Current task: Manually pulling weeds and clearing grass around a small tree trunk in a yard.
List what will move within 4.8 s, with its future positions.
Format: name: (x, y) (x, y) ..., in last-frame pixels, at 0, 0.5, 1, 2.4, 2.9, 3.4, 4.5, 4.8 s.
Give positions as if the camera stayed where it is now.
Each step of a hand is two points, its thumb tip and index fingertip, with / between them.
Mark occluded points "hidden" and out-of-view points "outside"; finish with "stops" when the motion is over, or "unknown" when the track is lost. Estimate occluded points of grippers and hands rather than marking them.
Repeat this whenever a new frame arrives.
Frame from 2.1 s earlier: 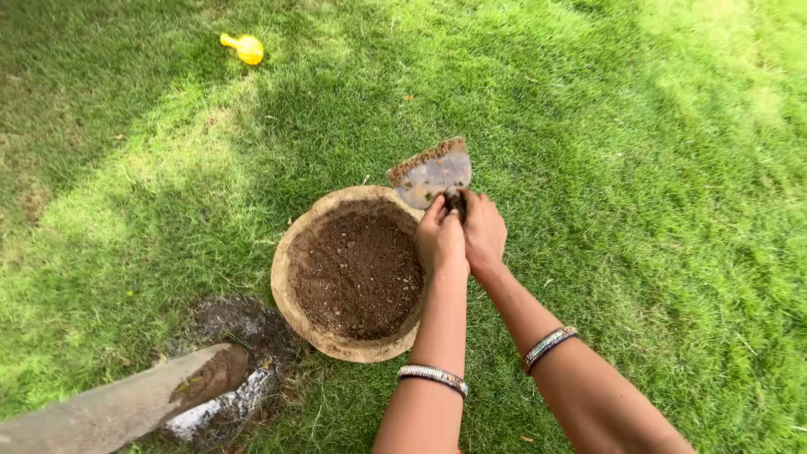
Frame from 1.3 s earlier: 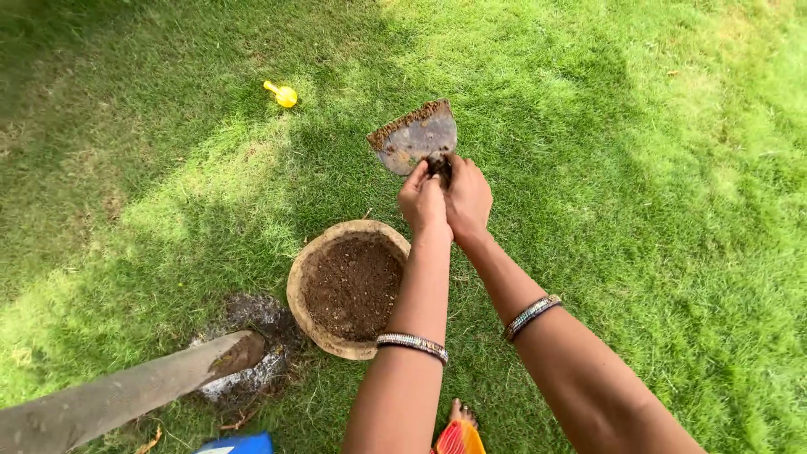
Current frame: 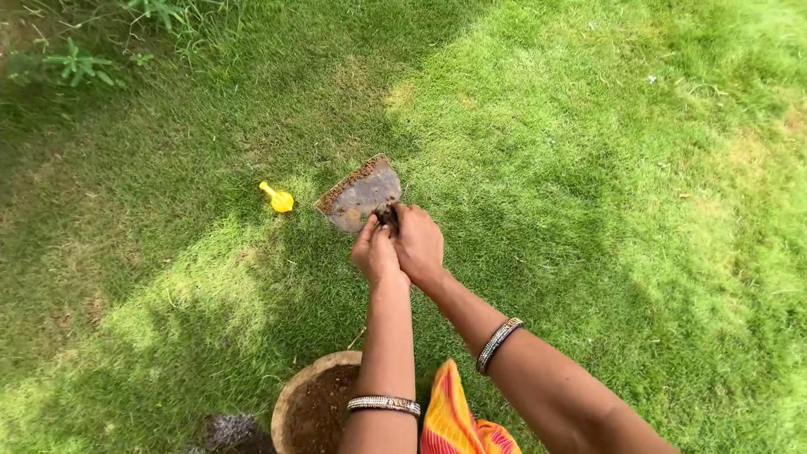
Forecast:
metal hand hoe with wooden handle: (366, 199) (369, 254) (371, 253) (357, 251) (284, 235) (213, 174) (67, 69) (76, 44)
left hand: (384, 227)/(375, 213) (400, 294)/(384, 275) (406, 295)/(387, 275) (415, 293)/(382, 272) (346, 272)/(316, 256) (274, 209)/(254, 197) (117, 100)/(99, 91) (126, 76)/(111, 68)
right hand: (390, 226)/(396, 209) (413, 302)/(413, 266) (422, 300)/(421, 264) (423, 303)/(426, 256) (347, 274)/(346, 232) (268, 201)/(269, 167) (118, 100)/(126, 73) (115, 69)/(122, 46)

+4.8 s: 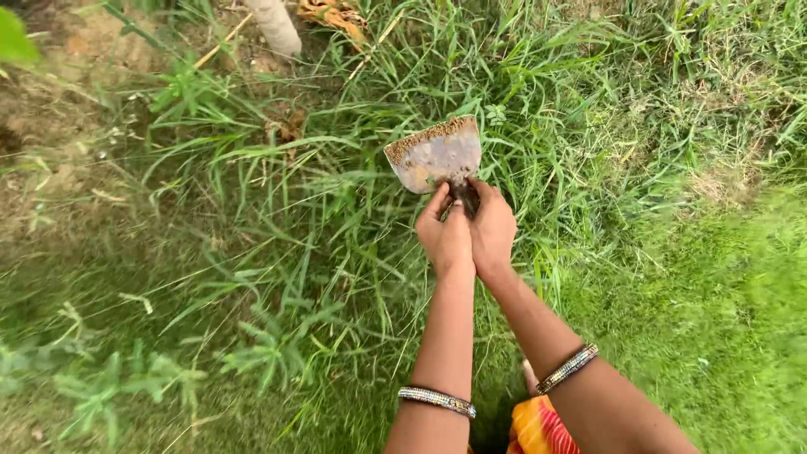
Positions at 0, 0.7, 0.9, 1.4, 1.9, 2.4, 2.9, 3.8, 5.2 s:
metal hand hoe with wooden handle: (438, 160) (421, 73) (425, 55) (432, 33) (432, 8) (466, 6) (457, 18) outside outside
left hand: (460, 202)/(447, 183) (438, 99)/(429, 89) (441, 84)/(432, 73) (442, 60)/(440, 51) (445, 32)/(442, 24) (411, 93)/(421, 65) (414, 59)/(409, 39) (432, 49)/(430, 27) (407, 63)/(400, 55)
right hand: (461, 202)/(474, 179) (444, 96)/(445, 84) (447, 78)/(450, 66) (450, 58)/(455, 47) (447, 32)/(451, 22) (464, 33)/(478, 21) (451, 40)/(466, 24) (475, 24)/(483, 4) (424, 58)/(430, 64)

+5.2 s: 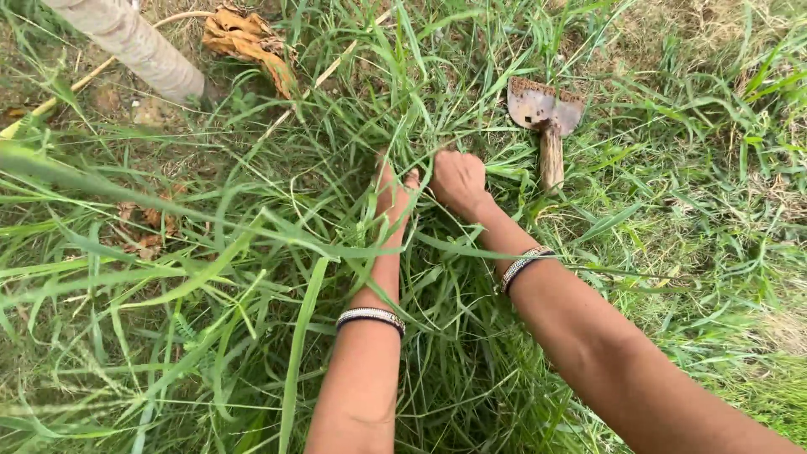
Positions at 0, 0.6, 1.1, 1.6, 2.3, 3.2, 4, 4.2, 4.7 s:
metal hand hoe with wooden handle: (547, 121) (547, 121) (547, 121) (547, 121) (547, 121) (547, 121) (547, 121) (547, 121) (501, 82)
left hand: (411, 169)/(401, 152) (408, 167)/(397, 164) (297, 87)/(324, 110) (234, 78)/(206, 63) (356, 122)/(364, 93) (369, 163)/(363, 150) (385, 139)/(385, 130) (387, 137)/(387, 126) (404, 120)/(403, 104)
right hand: (438, 170)/(445, 178) (438, 194)/(447, 195) (321, 135)/(331, 134) (376, 121)/(381, 112) (386, 141)/(378, 116) (390, 158)/(387, 148) (408, 113)/(418, 72) (418, 101)/(417, 83) (485, 132)/(480, 120)

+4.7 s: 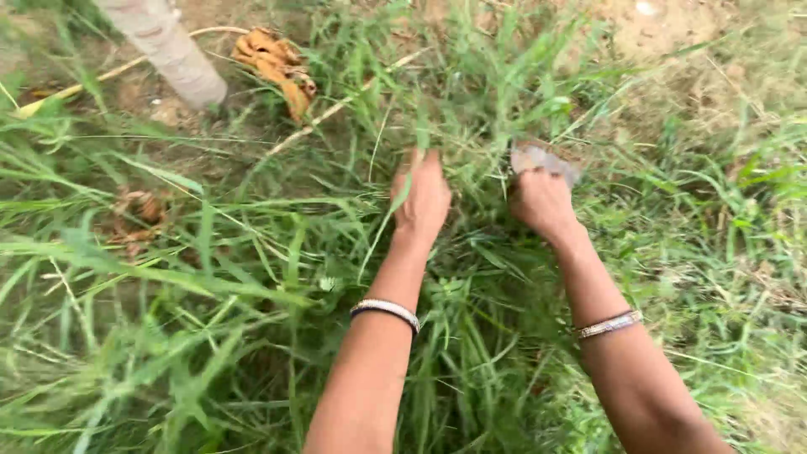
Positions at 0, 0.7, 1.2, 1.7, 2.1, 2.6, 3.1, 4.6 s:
metal hand hoe with wooden handle: (542, 164) (567, 173) (558, 155) (453, 138) (456, 115) (435, 120) (438, 131) (405, 92)
left hand: (435, 186)/(436, 169) (413, 173)/(403, 137) (386, 207)/(386, 213) (375, 196)/(377, 178) (401, 165)/(404, 154) (368, 208)/(368, 200) (364, 221)/(364, 205) (363, 276)/(367, 272)
right hand: (516, 205)/(513, 192) (572, 236)/(554, 203) (559, 163)/(557, 131) (477, 87)/(497, 76) (445, 102)/(467, 89) (450, 81)/(445, 88) (469, 87)/(459, 95) (414, 71)/(425, 68)

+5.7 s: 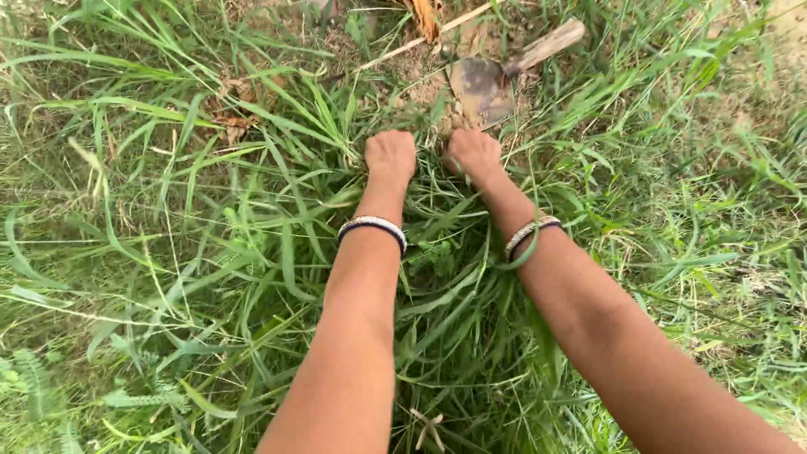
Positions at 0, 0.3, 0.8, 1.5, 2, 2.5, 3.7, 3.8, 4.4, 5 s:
bunch of long grass and weeds: (431, 189) (428, 241) (379, 231) (378, 164) (391, 189) (395, 244) (454, 248) (452, 222) (456, 195) (463, 170)
left hand: (397, 149)/(398, 152) (395, 233)/(388, 226) (336, 233)/(329, 226) (349, 128)/(351, 135) (348, 146)/(351, 144) (374, 244)/(371, 233) (436, 255)/(429, 242) (438, 220)/(425, 213) (448, 184)/(425, 195) (460, 176)/(434, 185)
right hand: (453, 154)/(459, 154) (454, 209)/(466, 201) (398, 204)/(412, 199) (392, 123)/(379, 98) (395, 145)/(397, 136) (425, 181)/(394, 169) (472, 225)/(467, 227) (464, 201)/(460, 203) (523, 146)/(518, 119) (527, 122)/(519, 96)

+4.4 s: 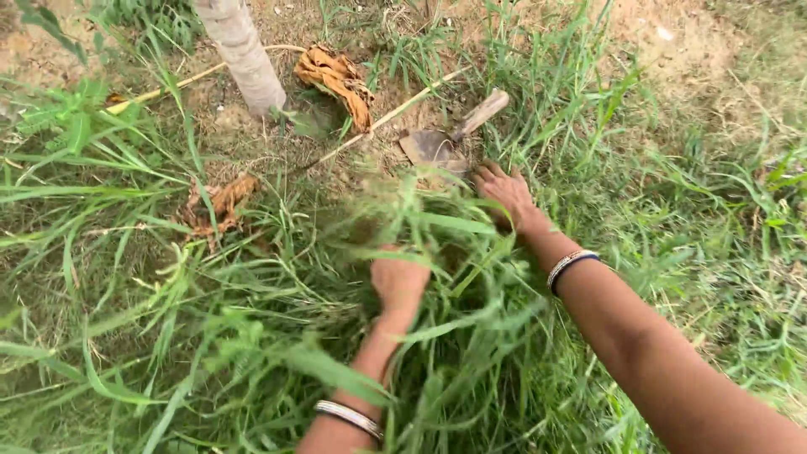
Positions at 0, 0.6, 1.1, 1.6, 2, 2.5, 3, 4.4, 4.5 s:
bunch of long grass and weeds: (435, 252) (437, 228) (457, 212) (449, 211) (451, 218) (467, 247) (569, 202) (199, 232) (137, 272)
left hand: (426, 244)/(405, 257) (436, 235)/(413, 247) (448, 217)/(429, 223) (437, 220)/(420, 230) (443, 236)/(431, 239) (455, 273)/(442, 265) (582, 190)/(566, 197) (220, 227)/(223, 221) (156, 245)/(170, 249)
right hand: (482, 193)/(472, 170) (479, 169)/(467, 148) (489, 150)/(484, 150) (457, 178)/(445, 176) (470, 197)/(465, 189) (485, 266)/(495, 257) (496, 243)/(490, 233) (223, 305)/(240, 230) (153, 337)/(167, 255)

